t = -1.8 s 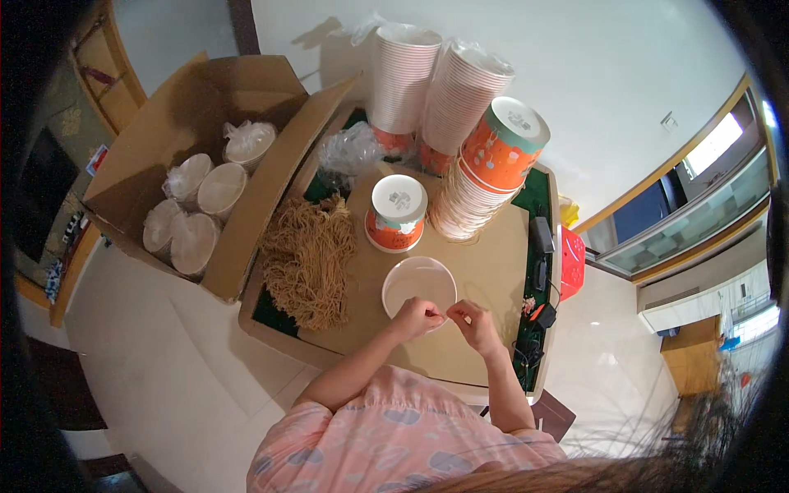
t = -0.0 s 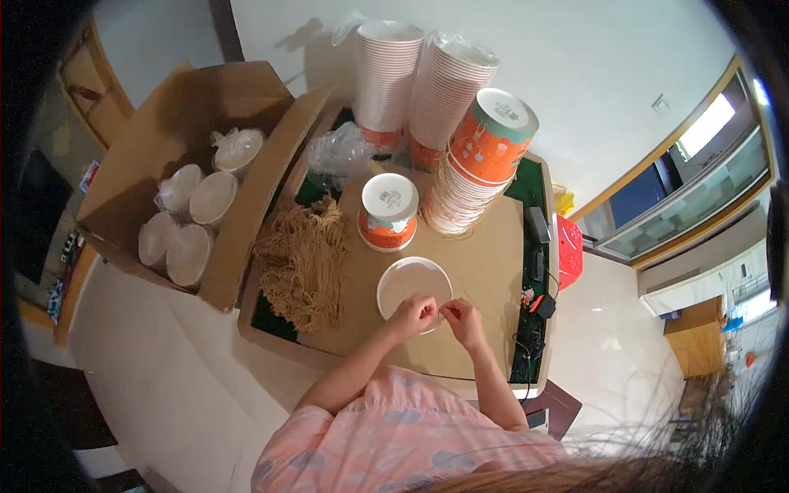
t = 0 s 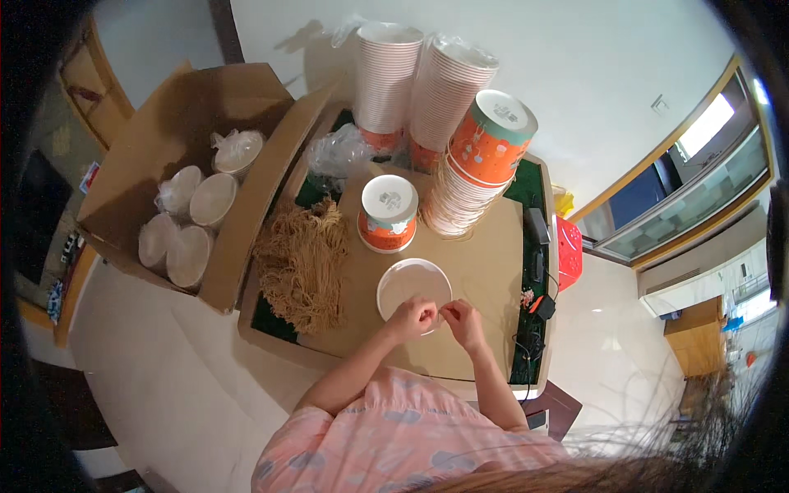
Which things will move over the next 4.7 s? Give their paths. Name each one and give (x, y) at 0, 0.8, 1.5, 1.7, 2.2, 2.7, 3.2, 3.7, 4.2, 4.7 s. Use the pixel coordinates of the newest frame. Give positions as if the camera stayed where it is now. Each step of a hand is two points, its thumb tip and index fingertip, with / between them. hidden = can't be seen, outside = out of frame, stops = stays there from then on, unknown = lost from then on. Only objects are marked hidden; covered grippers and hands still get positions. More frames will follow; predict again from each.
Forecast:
orange and teal paper bucket: (414, 292) (414, 290) (408, 289) (408, 288) (409, 287) (410, 288) (412, 293) (411, 292) (406, 308) (403, 315)
left hand: (430, 318)/(432, 314) (438, 320)/(432, 317) (432, 305)/(434, 310) (432, 309)/(432, 310) (430, 308)/(432, 308) (425, 307)/(425, 307) (423, 305)/(421, 306) (426, 309)/(424, 310) (440, 306)/(439, 310) (445, 313)/(444, 317)

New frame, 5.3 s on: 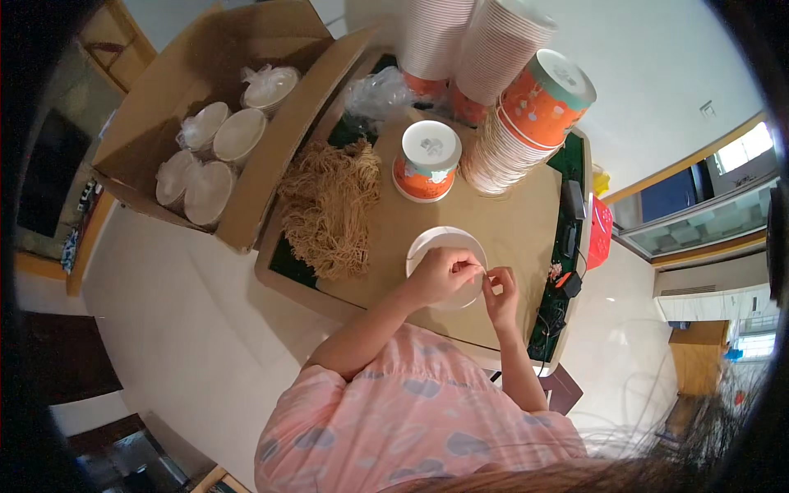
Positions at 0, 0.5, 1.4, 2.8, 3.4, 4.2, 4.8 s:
orange and teal paper bucket: (445, 264) (443, 270) (582, 52) (543, 99) stops
piece of tan twine: (485, 274) (447, 231) hidden hidden hidden hidden hidden
left hand: (477, 269)/(474, 273) (417, 225)/(415, 225) (549, 66)/(547, 60) (372, 160)/(371, 158) (381, 174)/(384, 181) stops
right hand: (484, 278)/(488, 274) (480, 243)/(477, 241) (622, 102)/(615, 97) (450, 200)/(447, 197) (451, 195)/(449, 198) stops

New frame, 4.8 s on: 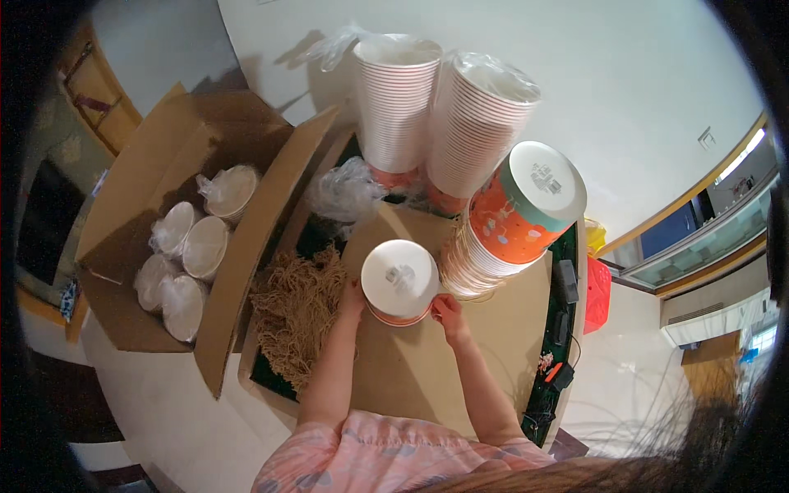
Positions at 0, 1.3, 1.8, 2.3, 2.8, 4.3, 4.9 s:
orange and teal paper bucket: (399, 282) (405, 353) (425, 390) (419, 390) (411, 399) (420, 393) (420, 392)
piece of tan twine: hidden hidden hidden hidden hidden (397, 424) (421, 426)
left hand: (364, 276)/(369, 278) (349, 313)/(348, 306) (283, 396)/(284, 395) (292, 384)/(292, 382) (326, 327)/(321, 321) (396, 430)/(393, 425) (399, 441)/(397, 436)
right hand: (438, 300)/(434, 301) (470, 329)/(465, 327) (463, 410)/(463, 409) (461, 402)/(459, 399) (467, 413)/(463, 409) (411, 415)/(403, 418) (463, 413)/(451, 416)

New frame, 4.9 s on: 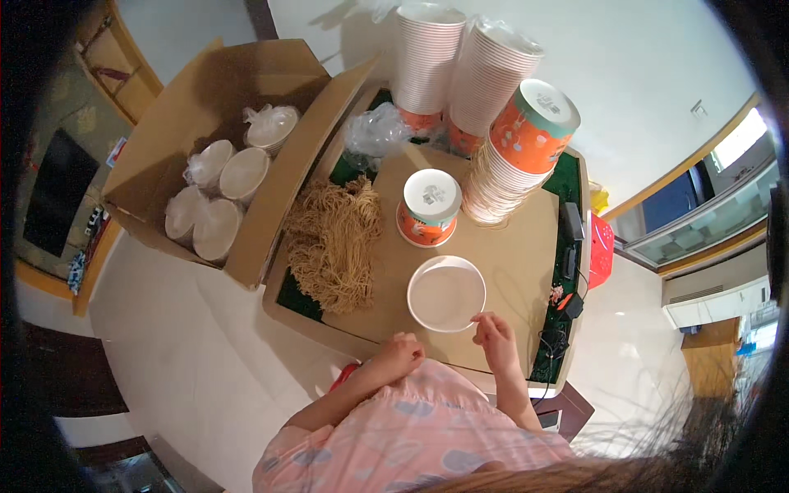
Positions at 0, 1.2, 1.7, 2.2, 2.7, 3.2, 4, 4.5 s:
orange and teal paper bucket: (446, 295) (444, 291) (438, 295) (430, 294) (429, 288) (432, 281) (433, 282) (441, 283)
piece of tan twine: (446, 335) (463, 323) (461, 311) (447, 310) (452, 311) (450, 328) (449, 324) (465, 311)
left hand: (424, 355)/(422, 351) (462, 321)/(449, 324) (447, 310)/(450, 302) (445, 311)/(450, 304) (451, 312)/(452, 306) (457, 308)/(460, 304) (460, 305)/(456, 297) (467, 309)/(459, 287)
right hand: (487, 317)/(475, 321) (464, 329)/(464, 330) (472, 321)/(471, 321) (455, 315)/(460, 316) (458, 312)/(462, 313) (465, 308)/(467, 308) (466, 307)/(468, 292) (470, 310)/(475, 295)

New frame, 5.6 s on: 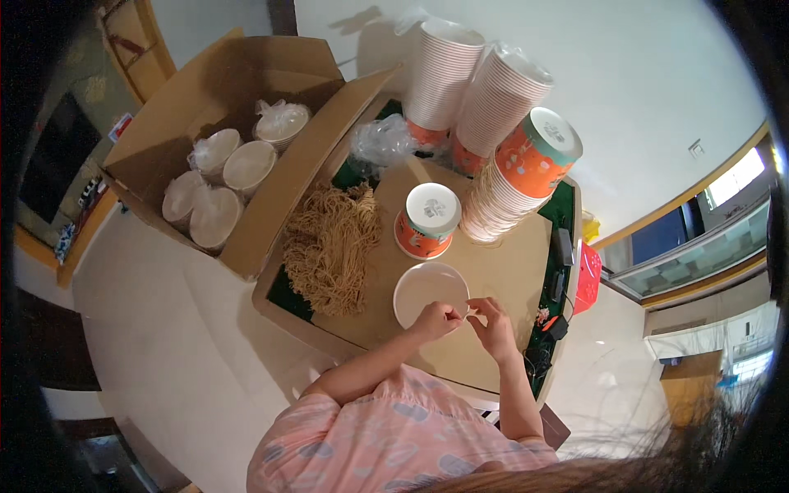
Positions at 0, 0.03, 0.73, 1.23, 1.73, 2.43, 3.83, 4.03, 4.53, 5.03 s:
orange and teal paper bucket: (432, 296) (432, 296) (431, 293) (426, 294) (427, 296) (420, 303) (420, 302) (419, 303) (418, 306) (410, 309)
piece of tan twine: (466, 314) (466, 314) (462, 320) (441, 317) (441, 323) (455, 325) (443, 321) (441, 322) (443, 323) (442, 315)
left hand: (461, 322)/(457, 320) (461, 322)/(458, 320) (454, 314)/(450, 310) (441, 301)/(437, 309) (449, 316)/(442, 320) (450, 331)/(449, 328) (440, 317)/(436, 316) (440, 318)/(439, 316) (442, 322)/(438, 318) (440, 316)/(441, 311)
right hand: (474, 317)/(475, 301) (474, 318)/(474, 303) (467, 324)/(470, 321) (447, 328)/(451, 328) (446, 327)/(449, 326) (459, 324)/(456, 325) (447, 327)/(449, 323) (447, 327)/(448, 325) (448, 327)/(449, 328) (446, 323)/(447, 319)

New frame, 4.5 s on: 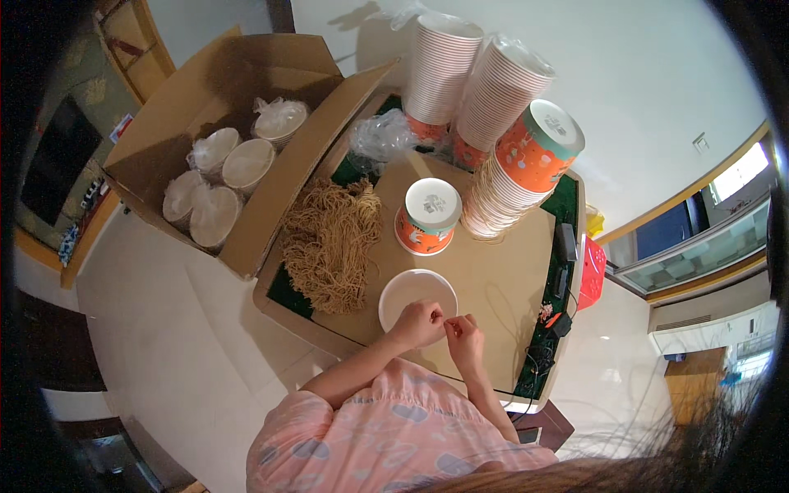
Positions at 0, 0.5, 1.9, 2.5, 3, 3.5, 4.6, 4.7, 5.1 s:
orange and teal paper bucket: (418, 303) (410, 307) (417, 299) (411, 300) (458, 297) (462, 304) (466, 300) (460, 288) (441, 296)
piece of tan twine: (444, 320) (442, 313) (440, 311) (462, 327) (465, 297) (479, 294) (470, 325) (478, 328) (456, 303)
left hand: (442, 319)/(439, 316) (440, 313)/(441, 308) (437, 307)/(434, 307) (459, 339)/(456, 338) (440, 314)/(445, 297) (432, 298)/(429, 284) (441, 323)/(443, 320) (444, 319)/(443, 317) (445, 302)/(442, 297)
right hand: (449, 324)/(450, 325) (446, 321)/(448, 316) (444, 315)/(446, 314) (453, 322)/(455, 319) (497, 291)/(496, 289) (497, 294)/(494, 289) (510, 323)/(507, 309) (526, 328)/(530, 313) (474, 317)/(476, 309)

